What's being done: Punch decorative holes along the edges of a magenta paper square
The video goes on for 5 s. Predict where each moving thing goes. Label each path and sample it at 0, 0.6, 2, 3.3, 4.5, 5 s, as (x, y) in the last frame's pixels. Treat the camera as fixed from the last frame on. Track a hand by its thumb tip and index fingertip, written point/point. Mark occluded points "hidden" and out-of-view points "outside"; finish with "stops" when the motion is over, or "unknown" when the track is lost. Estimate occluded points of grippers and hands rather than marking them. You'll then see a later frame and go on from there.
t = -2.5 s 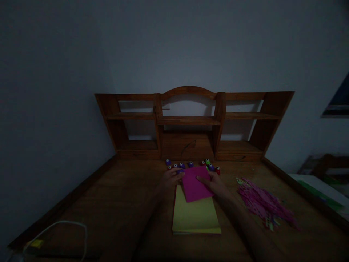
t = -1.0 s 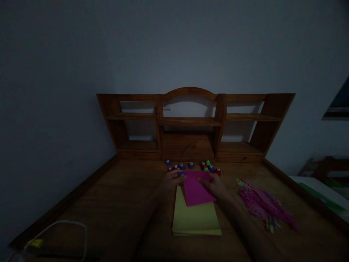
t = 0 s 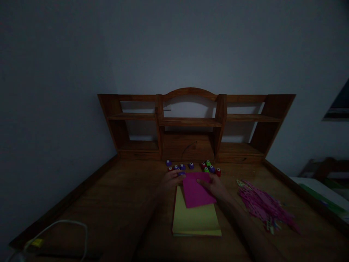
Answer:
magenta paper square: (198, 190) (198, 189) (198, 188) hidden (214, 170) (213, 170)
left hand: (185, 176)/(185, 173) (185, 176)/(185, 173) (185, 172)/(186, 171) (187, 178)/(184, 172) (182, 168)/(184, 175) (176, 165)/(186, 175)

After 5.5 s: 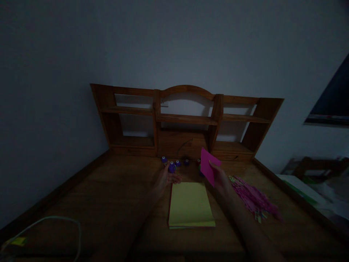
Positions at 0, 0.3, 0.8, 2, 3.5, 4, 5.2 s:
magenta paper square: (209, 166) (203, 171) (196, 175) (196, 176) (195, 180) (194, 182) (193, 183)
small purple craft punch: (172, 168) (175, 166) (179, 167) (180, 168) stops
left hand: (169, 161)/(178, 174) (173, 162)/(177, 167) (182, 170)/(180, 165) (184, 171)/(183, 167) (185, 173)/(184, 169) stops
right hand: (209, 164)/(207, 161) (204, 166)/(203, 164) (199, 169)/(200, 169) (199, 169)/(198, 170) (196, 172)/(197, 176) (196, 173)/(196, 176) (194, 174)/(194, 178)

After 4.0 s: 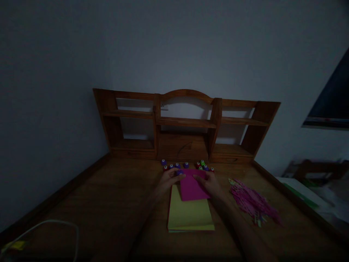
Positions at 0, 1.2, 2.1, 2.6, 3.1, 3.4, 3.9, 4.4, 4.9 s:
magenta paper square: (194, 185) (192, 186) (193, 185) (194, 185) (193, 186) (192, 186) (193, 185) (195, 182) (198, 178)
left hand: (184, 176)/(184, 172) (183, 175)/(182, 173) (181, 171)/(186, 174) (183, 174)/(186, 175) (183, 175)/(184, 174) (183, 175)/(182, 174) (183, 174)/(183, 173) (174, 165)/(176, 168) (172, 165)/(178, 175)

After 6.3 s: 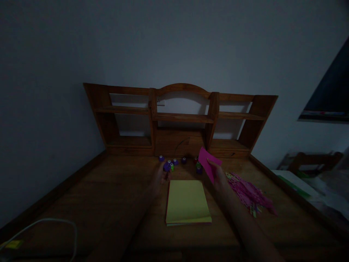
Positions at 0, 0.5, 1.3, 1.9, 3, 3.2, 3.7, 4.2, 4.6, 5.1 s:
magenta paper square: (208, 164) (207, 164) (194, 175) (194, 175) (193, 176) (193, 176) (193, 178) stops
small purple craft punch: (167, 167) (170, 164) (176, 166) (178, 167) (178, 167) (179, 169) stops
left hand: (166, 160)/(170, 168) (172, 162)/(173, 163) (176, 165)/(178, 165) (178, 167)/(180, 167) (179, 167)/(181, 167) (181, 169)/(183, 169) (183, 172)/(184, 169) stops
right hand: (206, 161)/(203, 159) (204, 161)/(202, 160) (195, 168)/(195, 170) (194, 168)/(196, 169) unknown

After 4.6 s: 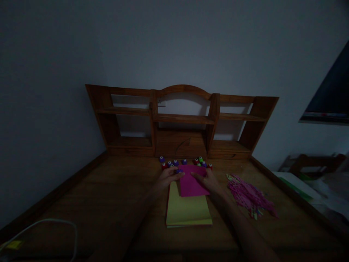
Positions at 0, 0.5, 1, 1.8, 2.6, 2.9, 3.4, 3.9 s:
magenta paper square: (193, 180) (193, 181) (192, 180) (191, 182) (195, 174) stops
small purple craft punch: (179, 172) (179, 171) (178, 172) (177, 172) (176, 170) (173, 170) (171, 168) (170, 167)
left hand: (184, 175)/(185, 170) (184, 175)/(184, 170) (183, 174)/(183, 171) (182, 174)/(182, 172) (177, 166)/(179, 167) (173, 163)/(177, 170) (170, 162)/(173, 168) (169, 163)/(173, 167)
right hand: (193, 173)/(193, 175) (192, 173)/(192, 175) (192, 173)/(191, 174) (192, 173)/(191, 174) (198, 167)/(197, 170) (200, 165)/(200, 168) stops

